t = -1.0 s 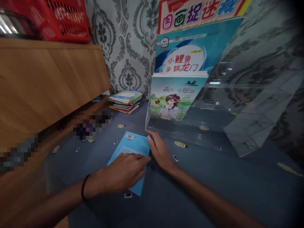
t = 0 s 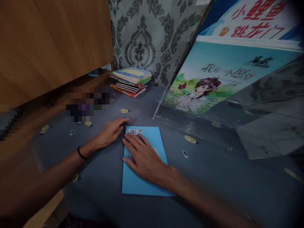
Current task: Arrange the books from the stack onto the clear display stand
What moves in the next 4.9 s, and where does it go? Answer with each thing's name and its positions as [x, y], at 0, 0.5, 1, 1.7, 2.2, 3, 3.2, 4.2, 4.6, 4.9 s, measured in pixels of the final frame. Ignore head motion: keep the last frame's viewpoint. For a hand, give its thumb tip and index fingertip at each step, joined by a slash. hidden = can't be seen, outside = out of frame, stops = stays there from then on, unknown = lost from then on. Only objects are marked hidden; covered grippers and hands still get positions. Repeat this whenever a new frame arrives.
left hand: [123, 126]/[130, 121] [121, 127]/[128, 120] [122, 128]/[129, 123] [145, 139]/[148, 131] [159, 144]/[160, 134] [163, 162]/[168, 151] [166, 173]/[170, 164] [168, 203]/[177, 195] [161, 214]/[181, 205] [154, 218]/[173, 205]
right hand: [122, 158]/[120, 141] [123, 146]/[122, 132] [143, 144]/[143, 129] [164, 136]/[156, 127] [166, 135]/[159, 126] [166, 135]/[158, 128] [165, 135]/[158, 128] [164, 135]/[157, 129] stops

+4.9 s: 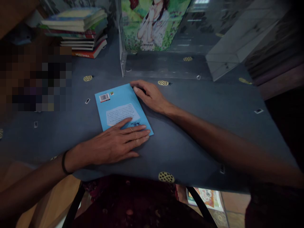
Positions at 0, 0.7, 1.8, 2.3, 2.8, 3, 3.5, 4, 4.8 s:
light blue book with a girl in a straw hat: [122, 115] [122, 115] [122, 115] [124, 116] [133, 112] [136, 83] [113, 113] [116, 114] [116, 114]
left hand: [137, 155]/[151, 140] [120, 160]/[131, 145] [94, 131]/[101, 128] [111, 119]/[126, 116] [113, 121]/[123, 119] [109, 100]/[112, 103] [92, 109]/[86, 117] [80, 89]/[86, 80] [84, 97]/[91, 88]
right hand: [131, 87]/[126, 85] [130, 90]/[126, 87] [106, 174]/[99, 146] [115, 159]/[108, 157] unknown

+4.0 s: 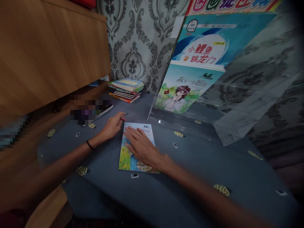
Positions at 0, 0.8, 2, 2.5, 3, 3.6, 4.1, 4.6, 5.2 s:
left hand: [121, 120]/[126, 116] [120, 126]/[127, 122] [140, 129]/[144, 131] [141, 129]/[152, 129] [144, 132]/[154, 133] [144, 138]/[157, 142] [145, 143]/[158, 147] [146, 149]/[158, 154] [147, 160]/[159, 167]
right hand: [126, 143]/[123, 135] [125, 133]/[125, 125] [156, 124]/[150, 119] [159, 122]/[151, 119] [160, 121]/[151, 119] [160, 123]/[149, 124] [159, 124]/[148, 126] [159, 129]/[148, 132] [161, 132]/[150, 135]

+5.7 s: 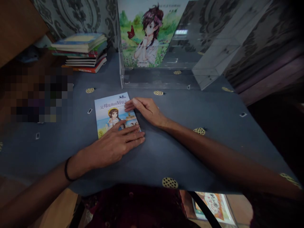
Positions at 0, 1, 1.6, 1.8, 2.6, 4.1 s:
left hand: [123, 143]/[144, 140] [131, 162]/[135, 144] [110, 167]/[120, 148] [92, 155]/[105, 140] [94, 163]/[104, 145] [108, 161]/[115, 147]
right hand: [132, 99]/[124, 107] [128, 105]/[122, 111] [128, 105]/[123, 110] [120, 131]/[114, 128] [107, 171]/[103, 152] [143, 151]/[139, 141]

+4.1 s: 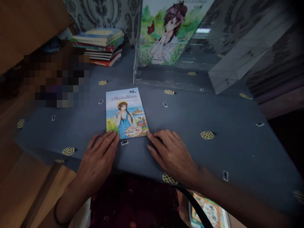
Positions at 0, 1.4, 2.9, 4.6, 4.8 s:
light blue book with a girl in a straw hat: [125, 112] [125, 115] [131, 89] [175, 16] [173, 20]
left hand: [114, 148]/[122, 137] [111, 104]/[111, 97] [100, 60]/[112, 68] [145, 15]/[138, 32] [144, 19]/[137, 35]
right hand: [148, 144]/[145, 134] [143, 128]/[139, 122] [143, 94]/[135, 93] [204, 4]/[197, 1] unknown

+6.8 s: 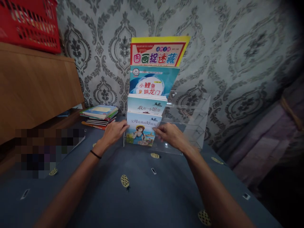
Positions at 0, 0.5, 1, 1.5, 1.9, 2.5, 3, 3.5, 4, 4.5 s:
light blue book with a girl in a straw hat: [142, 130] [142, 130] [140, 130] [142, 137] stops
black book with colorful pictures: [52, 152] [52, 152] [52, 152] [51, 151] [50, 160] [115, 199] stops
left hand: [127, 126]/[125, 128] [128, 126]/[125, 128] [106, 129]/[105, 130] [74, 150]/[66, 141] [63, 161]/[70, 153] [117, 207]/[117, 193] [97, 193]/[107, 180] [101, 189]/[101, 173] [101, 189]/[105, 174] [101, 189]/[107, 174]
right hand: [154, 129]/[159, 139] [144, 136]/[141, 132] [140, 139]/[137, 130] [136, 144]/[133, 140] [129, 155]/[127, 148] [116, 185]/[109, 179] [108, 193]/[101, 185] [108, 194]/[102, 179] [106, 196]/[102, 178] [107, 195]/[105, 177]

